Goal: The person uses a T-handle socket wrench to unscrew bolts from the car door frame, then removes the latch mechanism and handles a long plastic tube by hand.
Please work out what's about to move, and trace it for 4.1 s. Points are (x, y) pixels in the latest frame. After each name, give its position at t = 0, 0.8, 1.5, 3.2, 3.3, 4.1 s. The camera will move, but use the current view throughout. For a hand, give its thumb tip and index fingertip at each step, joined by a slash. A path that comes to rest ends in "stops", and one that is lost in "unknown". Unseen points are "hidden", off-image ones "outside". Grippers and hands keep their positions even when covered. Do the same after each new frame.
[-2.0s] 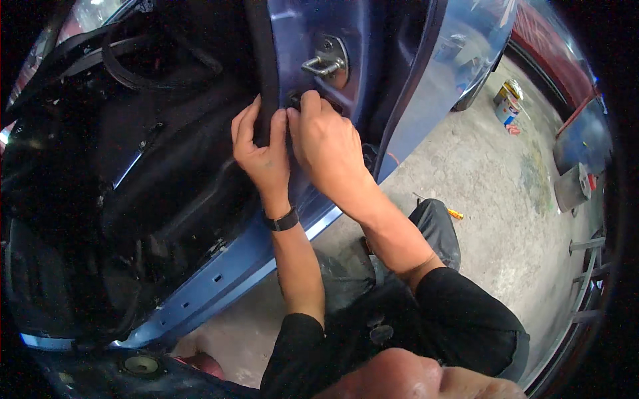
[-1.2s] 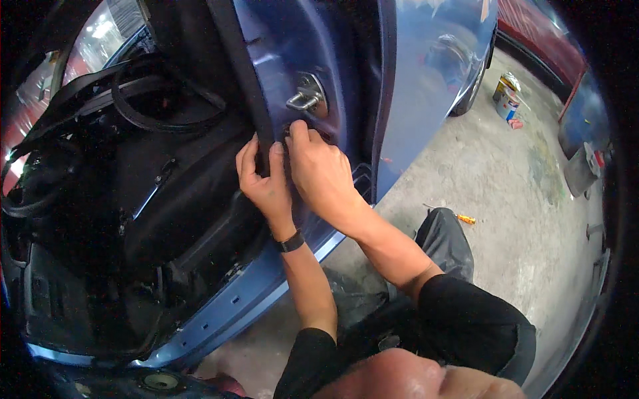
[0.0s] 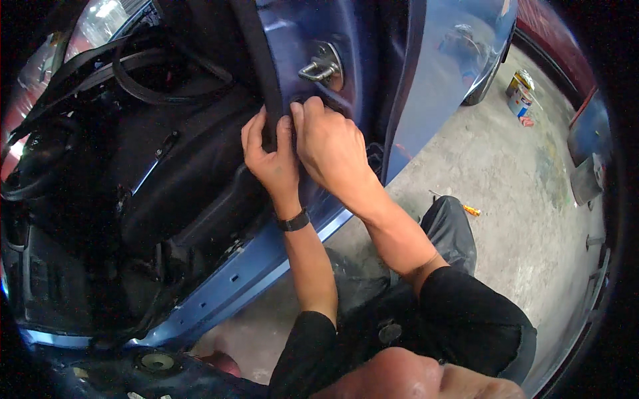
T-handle socket wrench: (433, 199) (433, 199) (437, 215) (420, 179) (418, 179) (408, 165)
left hand: (283, 120)/(265, 109) (268, 198)/(253, 191) (418, 244)/(412, 227) (400, 161)/(424, 181) (399, 161)/(424, 180) (386, 157)/(422, 175)
right hand: (297, 115)/(314, 120) (439, 256)/(442, 259) (433, 253)/(437, 251) (473, 263)/(475, 235) (473, 264)/(475, 236) (470, 260)/(468, 238)

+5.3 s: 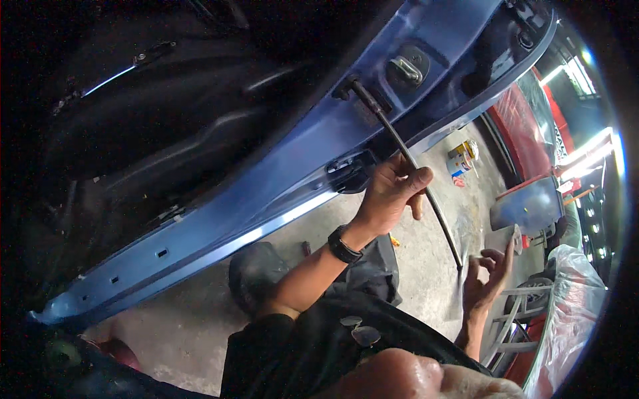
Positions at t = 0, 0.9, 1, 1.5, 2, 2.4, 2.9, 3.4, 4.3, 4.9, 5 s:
T-handle socket wrench: (419, 178) (416, 196) (414, 197) (420, 199) (418, 198) (412, 190) (410, 188) (417, 187) (415, 184) (416, 179) (412, 184)
left hand: (424, 173)/(422, 174) (416, 174)/(414, 181) (416, 174)/(413, 179) (410, 168)/(425, 174) (406, 161)/(424, 173) (403, 160)/(421, 175) (399, 156)/(417, 168) (400, 148)/(418, 158) (394, 136)/(412, 147) (391, 132)/(407, 142) (390, 131)/(407, 142)
right hand: (472, 260)/(485, 249) (469, 260)/(495, 241) (460, 269)/(481, 243) (463, 272)/(462, 271) (454, 275)/(463, 259) (470, 258)/(433, 289) (460, 265)/(433, 274) (477, 262)/(456, 269) (462, 268)/(450, 277) (454, 274)/(459, 260) (459, 261)/(446, 273)

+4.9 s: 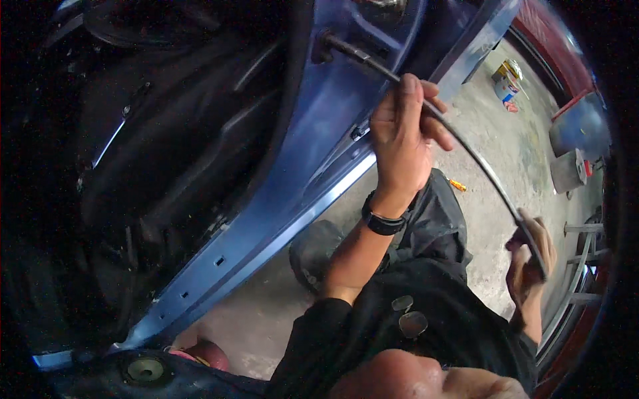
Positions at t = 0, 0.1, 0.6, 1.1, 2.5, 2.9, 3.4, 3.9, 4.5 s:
T-handle socket wrench: (451, 130) (449, 137) (452, 135) (445, 135) (442, 151) (488, 201) (513, 214) (489, 167) (423, 171)
orange-handled screwdriver: (455, 184) (455, 184) (455, 184) (455, 184) (455, 184) (455, 184) (455, 184) (455, 184) (424, 176)
left hand: (401, 81)/(427, 87) (399, 80)/(426, 86) (392, 77)/(422, 85) (387, 76)/(416, 83) (378, 79)/(407, 89) (490, 161)/(491, 173) (516, 162)/(511, 176) (378, 193)/(369, 197) (376, 218)/(369, 220)
right hand: (515, 241)/(520, 219) (520, 222)/(506, 238) (529, 207)/(503, 238) (534, 235)/(506, 240) (490, 262)/(468, 189) (510, 317)/(480, 243) (554, 284)/(501, 231) (502, 187)/(498, 188) (442, 187)/(439, 183)

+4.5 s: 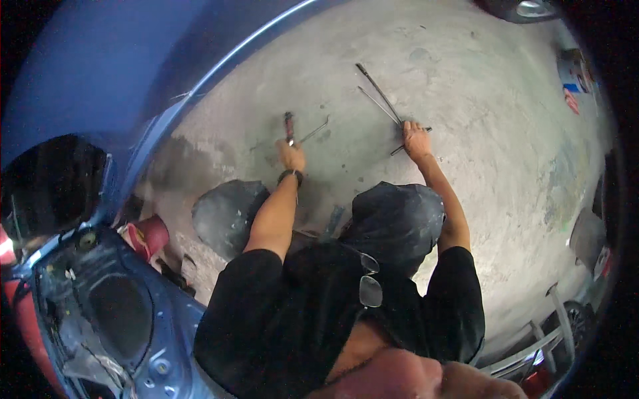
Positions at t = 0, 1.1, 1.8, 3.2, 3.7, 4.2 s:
T-handle socket wrench: (387, 103) (429, 148) (420, 199) (490, 131) (486, 229) (508, 262)
orange-handled screwdriver: (384, 111) (422, 150) (429, 185) (415, 273) (479, 303) (505, 316)
red-and-black-handled screwdriver: (290, 131) (317, 99) (327, 102) hidden (556, 334) (547, 321)
thin metal spanner: (313, 132) hidden (333, 116) (302, 347) (415, 251) (464, 255)
left hand: (297, 144)/(289, 144) (315, 117)/(309, 115) (319, 122)/(314, 117) (445, 303)/(422, 254) outside/(253, 366) (250, 365)/(251, 355)
right hand: (408, 133)/(406, 126) (422, 176)/(425, 186) (428, 218)/(422, 234) (462, 189)/(422, 220) (507, 217)/(496, 239) (528, 248)/(517, 265)

